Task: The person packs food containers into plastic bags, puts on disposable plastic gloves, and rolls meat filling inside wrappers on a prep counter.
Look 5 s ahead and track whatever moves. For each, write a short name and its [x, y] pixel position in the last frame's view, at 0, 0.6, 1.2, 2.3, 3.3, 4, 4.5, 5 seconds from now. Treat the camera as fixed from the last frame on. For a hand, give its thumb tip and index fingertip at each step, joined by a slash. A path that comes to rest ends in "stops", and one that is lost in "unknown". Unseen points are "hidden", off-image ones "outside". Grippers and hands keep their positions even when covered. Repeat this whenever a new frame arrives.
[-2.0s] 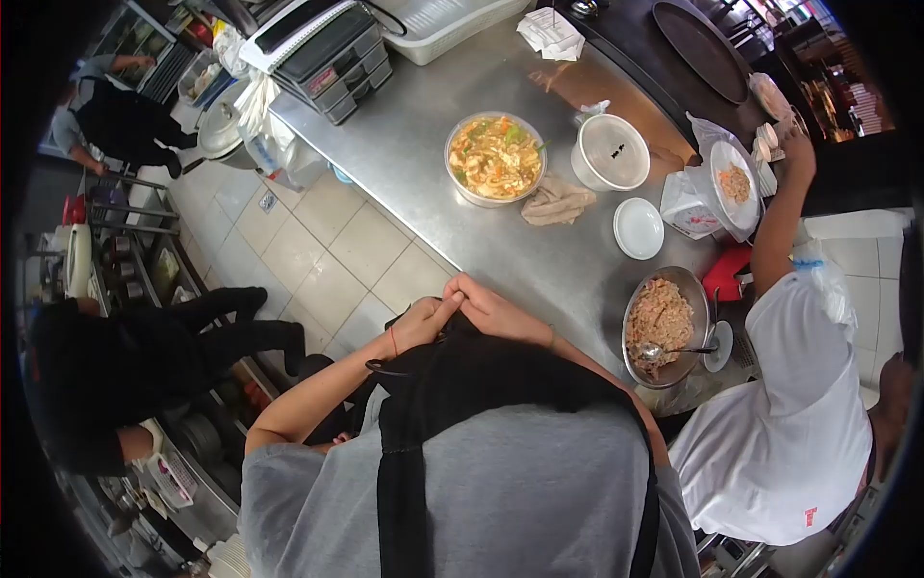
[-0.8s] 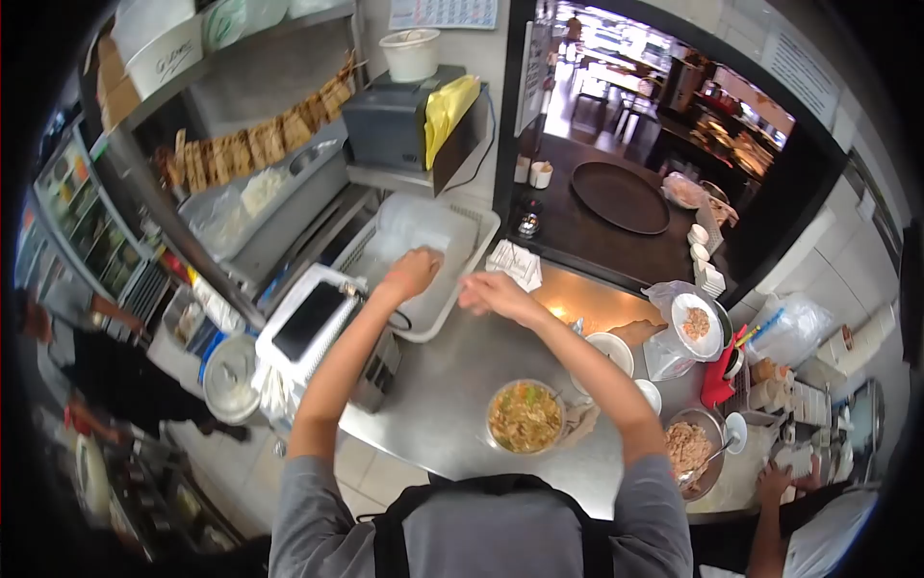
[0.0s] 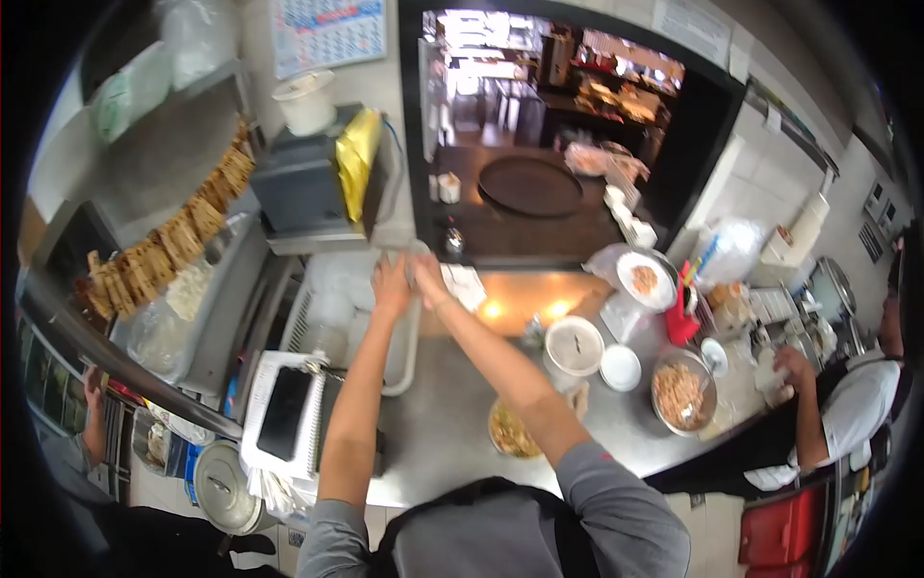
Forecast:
round clear plastic lid: [414, 270] [534, 394] [522, 420] [536, 422] [525, 424] [517, 422] stops
strip of clear tape: hidden hidden hidden hidden hidden hidden [703, 366] [694, 384]
left hand: [405, 283]/[398, 252] [491, 379]/[496, 367] [502, 405]/[496, 392] [537, 512]/[538, 510] [521, 412]/[502, 388] [691, 314]/[684, 321] [693, 325]/[683, 329] [684, 302]/[676, 293]
right hand: [409, 256]/[412, 257] [530, 368]/[522, 369] [542, 401]/[540, 380] [623, 491]/[623, 489] [532, 413]/[537, 382] [693, 312]/[702, 310] [727, 404]/[734, 404] [701, 417]/[697, 413]

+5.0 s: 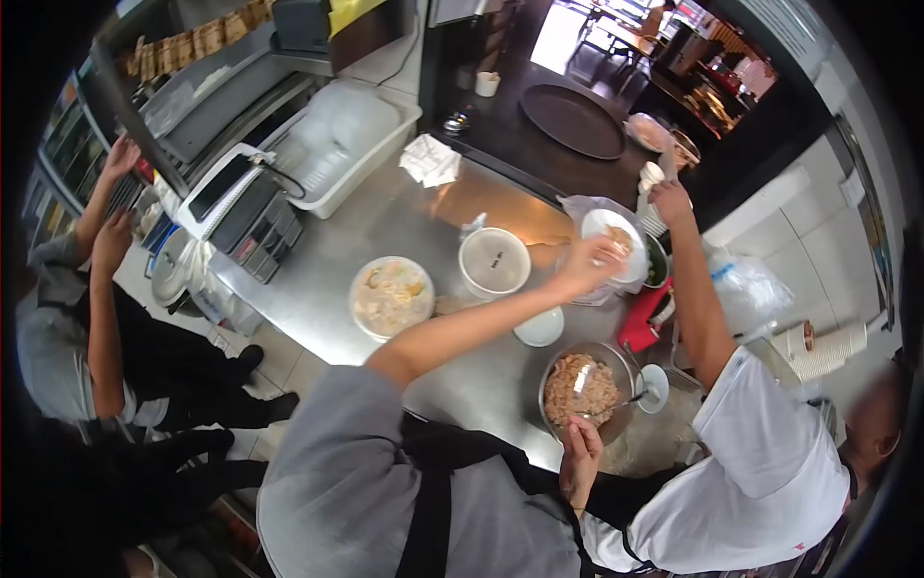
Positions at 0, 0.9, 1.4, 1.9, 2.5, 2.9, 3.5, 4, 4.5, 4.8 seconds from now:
round clear container of food: [391, 299] [391, 299] [370, 290] stops
round clear plastic lid: [391, 296] [391, 296] [370, 289] stops
strip of clear tape: [583, 379] [389, 298] hidden hidden hidden hidden hidden hidden hidden hidden
left hand: [624, 272]/[621, 257] [362, 265]/[364, 258] [354, 331]/[351, 304] [383, 272]/[392, 248] [471, 403]/[507, 365] [421, 404]/[453, 356] [459, 412]/[485, 384] [506, 448]/[538, 432] [632, 366]/[632, 362] [658, 323]/[645, 338]
right hand: [572, 426]/[571, 418] [416, 329]/[418, 317] [411, 288]/[401, 283] [575, 377]/[565, 366] [649, 328]/[660, 340] [650, 321]/[659, 327] [489, 352]/[486, 344] [522, 316]/[521, 312] [665, 333]/[665, 330] [637, 413]/[634, 410]

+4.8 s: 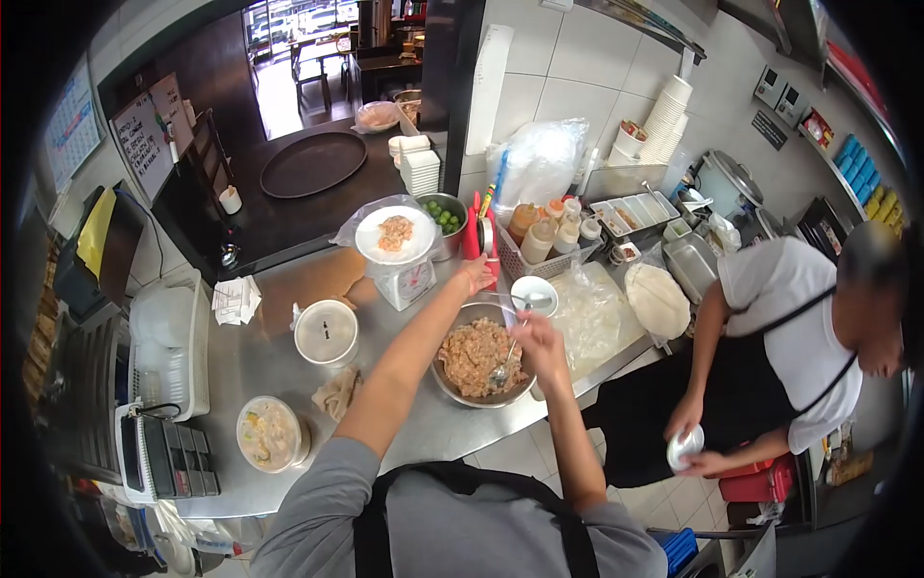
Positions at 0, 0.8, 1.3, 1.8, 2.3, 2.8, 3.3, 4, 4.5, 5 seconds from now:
round clear container of food: [271, 435] [271, 435] [271, 435] [271, 435] [270, 437] [265, 433] [261, 418] stops
round clear plastic lid: [269, 433] [269, 433] [269, 433] [269, 433] [270, 436] [262, 432] [258, 415] stops
strip of clear tape: [505, 305] [462, 279] [254, 431] [278, 438] hidden hidden hidden hidden hidden hidden
crumpled brown cloth: [335, 394] [335, 394] [335, 394] [335, 394] [335, 394] [365, 384] stops
left hand: [485, 251]/[491, 269] [465, 231]/[464, 222] [223, 389]/[199, 369] [251, 428]/[240, 421] [233, 457]/[255, 436] [236, 461]/[258, 446] [225, 441]/[185, 443] [294, 341]/[244, 300] [323, 316]/[291, 266] [385, 159]/[376, 120]
right hand: [515, 336]/[512, 336] [473, 402]/[464, 404] [320, 472]/[322, 480] [308, 441]/[312, 444] [291, 427]/[290, 421] [366, 386]/[369, 381] [500, 118]/[501, 120] [543, 127]/[544, 124] [560, 21]/[563, 22] outside

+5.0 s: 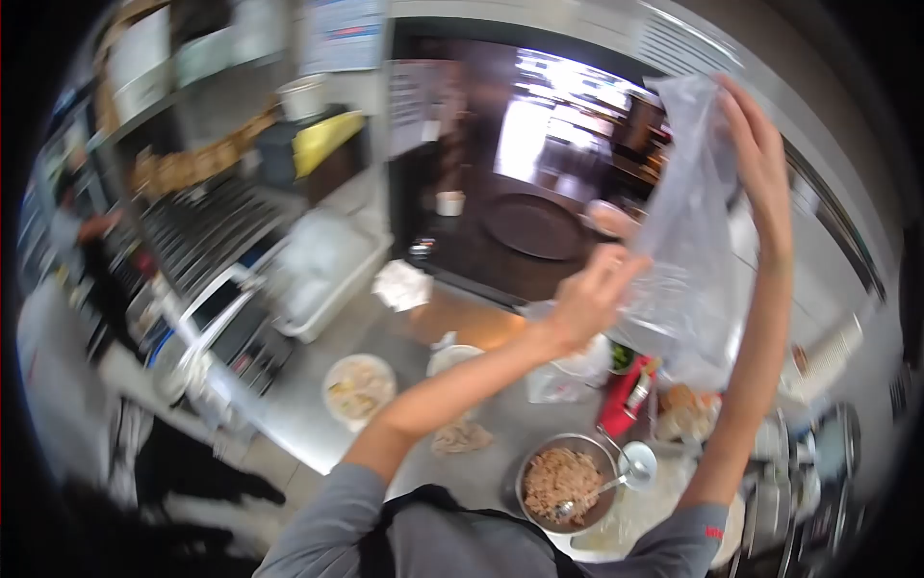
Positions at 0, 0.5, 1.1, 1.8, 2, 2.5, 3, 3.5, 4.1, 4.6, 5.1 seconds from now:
round clear container of food: [360, 390] [360, 390] [360, 390] [360, 390] [360, 390] [360, 390] [360, 390] [357, 391] [372, 417] [370, 433] [367, 420]
round clear plastic lid: [360, 387] [360, 387] [360, 387] [360, 387] [360, 387] [360, 387] [360, 387] [357, 387] [373, 412] [372, 431] [369, 418]
clear plastic bag: [684, 224] [415, 266] [304, 348] [270, 385] [230, 416] [231, 422] [260, 437] [255, 427] [285, 390] [363, 462] [362, 438]
left hand: [627, 297]/[642, 264] [381, 312]/[385, 320] [245, 376]/[259, 375] [235, 415]/[228, 406] [193, 403]/[184, 384] [193, 440]/[186, 419] [240, 460]/[230, 447] [249, 460]/[232, 440] [281, 423]/[261, 395] [356, 464]/[362, 423] [338, 450]/[344, 421]
right hand: [716, 111]/[721, 87] [528, 313]/[531, 301] [375, 378]/[371, 373] [314, 330]/[302, 332] [280, 417]/[283, 418] [273, 385]/[263, 370] [285, 422]/[274, 413] [382, 401]/[399, 378] [399, 432]/[398, 430] [402, 442]/[398, 439] [405, 419]/[406, 427]

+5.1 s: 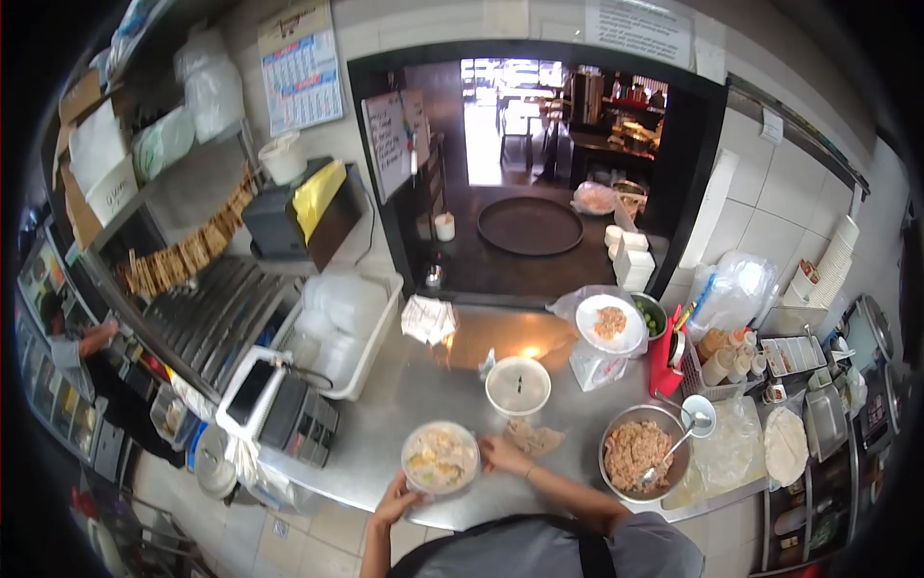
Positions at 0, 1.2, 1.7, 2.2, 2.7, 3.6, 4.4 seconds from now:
round clear plastic lid: [440, 455] [452, 470] stops
clear plastic bag: [440, 477] [439, 449] [437, 459] [435, 459] [429, 464] [454, 472] [452, 468]
left hand: [422, 495]/[418, 466] [398, 460]/[384, 462] [367, 477]/[375, 475] [359, 465]/[375, 466] [392, 449]/[400, 435] [456, 453]/[458, 443] [447, 463]/[445, 472]
right hand: [476, 445]/[477, 452] [470, 423]/[468, 413] [497, 421]/[493, 429] [490, 423]/[477, 422] [447, 470]/[433, 443] [425, 454]/[418, 449] [458, 446]/[458, 443]

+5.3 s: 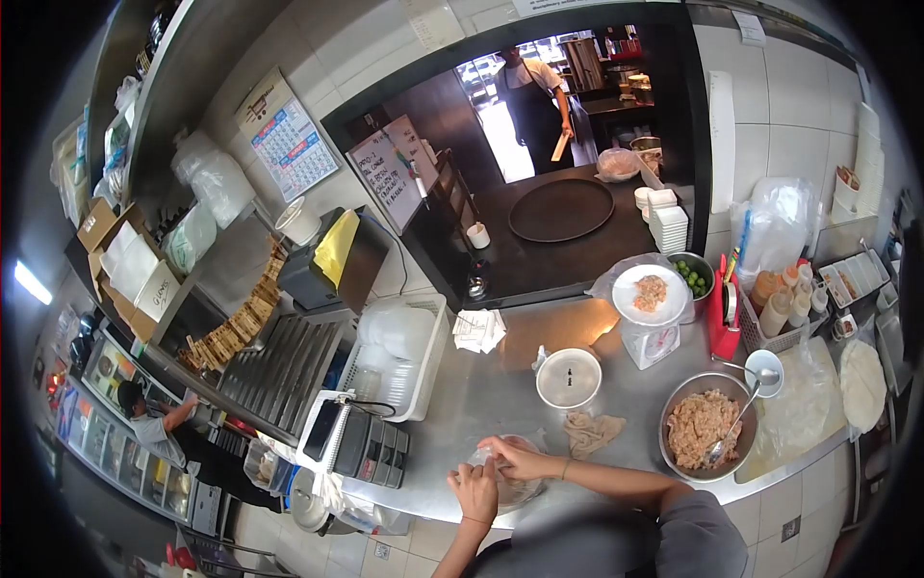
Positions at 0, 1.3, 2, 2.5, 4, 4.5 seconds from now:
left hand: [487, 475]/[491, 463] [469, 460]/[480, 461] [502, 463]/[504, 462] [502, 470]/[500, 467] [492, 472]/[498, 475] [495, 464]/[492, 462]
right hand: [502, 471]/[483, 450] [512, 477]/[512, 480] [508, 457]/[509, 460] [501, 480]/[497, 469] [499, 477]/[505, 469] [501, 495]/[505, 488]

